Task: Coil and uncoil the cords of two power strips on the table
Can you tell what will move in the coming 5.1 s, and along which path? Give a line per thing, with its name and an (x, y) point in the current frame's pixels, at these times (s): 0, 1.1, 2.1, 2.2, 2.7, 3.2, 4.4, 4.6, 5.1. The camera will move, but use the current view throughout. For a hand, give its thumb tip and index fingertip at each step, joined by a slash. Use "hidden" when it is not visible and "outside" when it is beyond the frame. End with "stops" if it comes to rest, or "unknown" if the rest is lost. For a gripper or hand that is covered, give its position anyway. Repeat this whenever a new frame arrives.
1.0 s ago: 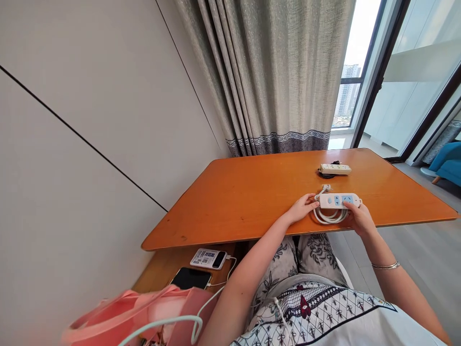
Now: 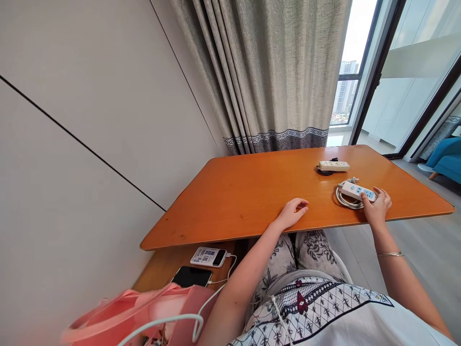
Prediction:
white power strip with blue sockets and white cord: (358, 192) (358, 195) (358, 195) (358, 195) (358, 195) (358, 195) (356, 192) (354, 193) (332, 197)
left hand: (309, 209)/(309, 206) (286, 213)/(284, 207) (285, 213)/(283, 207) (285, 213)/(283, 207) (285, 213)/(282, 207) (285, 213)/(283, 207) (285, 213)/(283, 207) (285, 213)/(283, 207) (292, 215)/(290, 198)
right hand: (363, 194)/(372, 188) (304, 215)/(303, 205) (305, 215)/(304, 205) (305, 215)/(304, 205) (305, 215)/(304, 205) (305, 215)/(304, 205) (353, 192)/(360, 181) (353, 198)/(356, 187) (331, 203)/(334, 194)

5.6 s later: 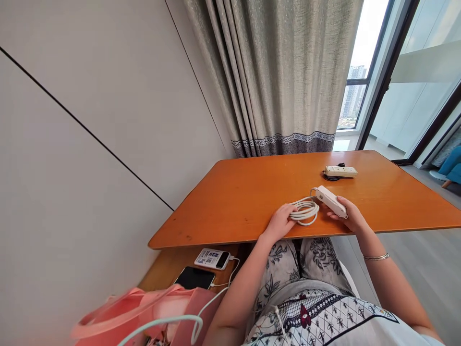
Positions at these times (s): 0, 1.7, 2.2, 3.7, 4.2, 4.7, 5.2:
white power strip with blue sockets and white cord: (331, 201) (382, 183) (373, 183) (388, 187) (390, 183) (392, 190) (392, 185)
left hand: (296, 216)/(297, 216) (227, 197)/(223, 195) (237, 193)/(221, 177) (245, 191)/(245, 189) (255, 200)/(257, 200) (248, 196)/(248, 197) (245, 194)/(243, 194)
right hand: (333, 198)/(326, 198) (394, 187)/(386, 180) (376, 188)/(377, 180) (370, 187)/(372, 178) (375, 185)/(371, 180) (373, 190)/(373, 181) (376, 188)/(374, 187)

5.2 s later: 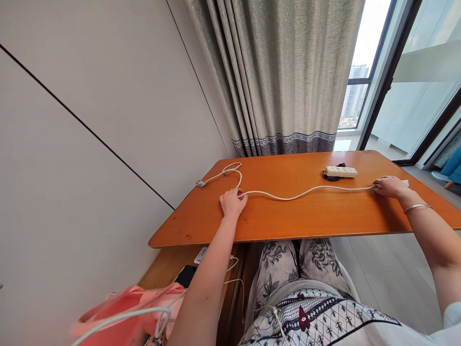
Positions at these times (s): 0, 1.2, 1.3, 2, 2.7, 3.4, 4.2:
white power strip with blue sockets and white cord: (392, 185) (383, 177) (382, 174) (376, 175) stops
cream power strip with black cord: (341, 172) (341, 172) (341, 172) (337, 171) (327, 166) (313, 159) (380, 171)
left hand: (244, 195)/(243, 194) (258, 198)/(257, 199) (259, 201)/(258, 201) (255, 196)/(259, 196) (257, 195)/(259, 195) (299, 180)/(291, 163) (232, 156)/(234, 145)
right hand: (376, 188)/(374, 187) (365, 185)/(364, 184) (366, 182)/(364, 183) (341, 175)/(338, 167) (323, 171)/(327, 163) (312, 164)/(306, 139) (375, 178)/(379, 166)

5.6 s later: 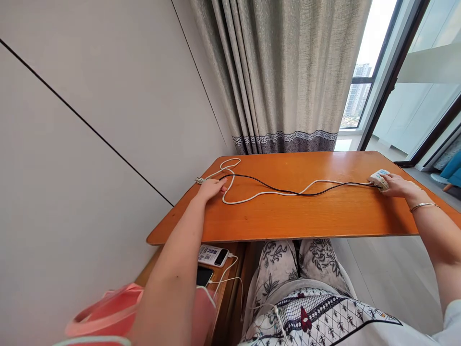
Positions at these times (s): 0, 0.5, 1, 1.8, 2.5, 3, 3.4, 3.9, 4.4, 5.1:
white power strip with blue sockets and white cord: (380, 176) (380, 176) (380, 175) (354, 183) (331, 189) (300, 192) (295, 194) (284, 186) (283, 186) (281, 184)
cream power strip with black cord: (385, 184) (400, 186) (400, 186) (371, 188) (338, 203) (299, 217) (296, 218) (292, 201) stops
left hand: (229, 178)/(225, 189) (276, 196)/(281, 189) (266, 194)/(267, 185) (284, 165)/(285, 151) (315, 182)/(324, 183) (292, 193)/(285, 199) (283, 187)/(280, 194) (273, 169)/(270, 181) (269, 166)/(267, 179) (272, 170)/(269, 180)
right hand: (377, 187)/(375, 178) (304, 198)/(300, 189) (296, 191)/(296, 188) (273, 113)/(279, 128) (293, 76)/(289, 99) (352, 88)/(348, 103) unknown

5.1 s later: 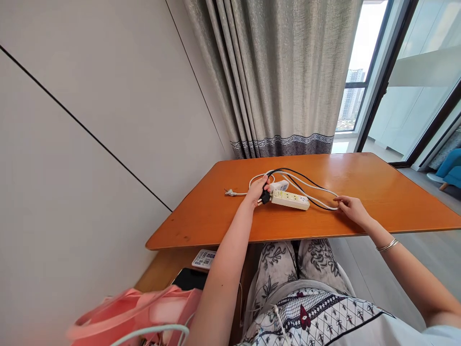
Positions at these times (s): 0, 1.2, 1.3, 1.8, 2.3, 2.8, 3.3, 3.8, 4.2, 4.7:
white power strip with blue sockets and white cord: (279, 186) (292, 193) (295, 197) (302, 195) (303, 195) (298, 193) (297, 192) (299, 192) (303, 192) (304, 194)
cream power strip with black cord: (290, 200) (304, 206) (313, 208) (315, 220) (316, 220) (309, 218) (309, 217) (310, 218) (315, 218) (318, 220)
left hand: (270, 172)/(268, 183) (283, 172)/(288, 189) (277, 171)/(292, 191) (303, 195)/(298, 195) (299, 197)/(296, 197) (294, 194)/(291, 194) (292, 187)/(293, 184) (297, 190)/(299, 188) (303, 190)/(299, 192) (309, 190)/(303, 194)
right hand: (339, 202)/(333, 202) (300, 201)/(303, 205) (298, 172)/(298, 180) (299, 159)/(300, 160) (304, 172)/(299, 170) (300, 190)/(297, 183) (300, 185)/(305, 175) (300, 181)/(312, 170) (302, 179)/(302, 174) (306, 176)/(299, 170)

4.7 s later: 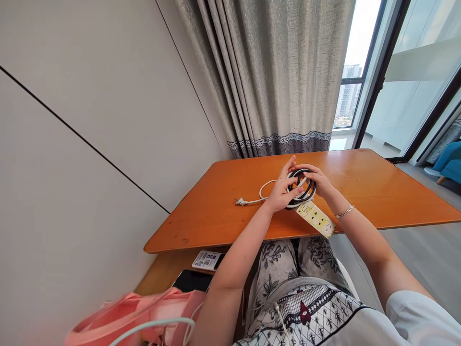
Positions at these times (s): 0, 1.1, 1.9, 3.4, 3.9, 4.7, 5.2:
white power strip with blue sockets and white cord: (301, 192) (280, 208) (288, 197) (306, 195) (306, 192) (292, 182) (292, 175)
cream power strip with black cord: (316, 218) (294, 217) (296, 207) (298, 210) (299, 210) (302, 189) (301, 182)
left hand: (305, 188)/(299, 192) (304, 169)/(296, 176) (301, 153)/(300, 160) (305, 175)/(302, 152) (310, 182)/(307, 160) (300, 202)/(287, 172) (300, 195)/(290, 178)
right hand: (302, 174)/(295, 169) (292, 204)/(285, 169) (282, 187)/(292, 147) (298, 151)/(290, 151) (299, 152)/(291, 151) (333, 125)/(326, 118) (342, 127)/(337, 124)

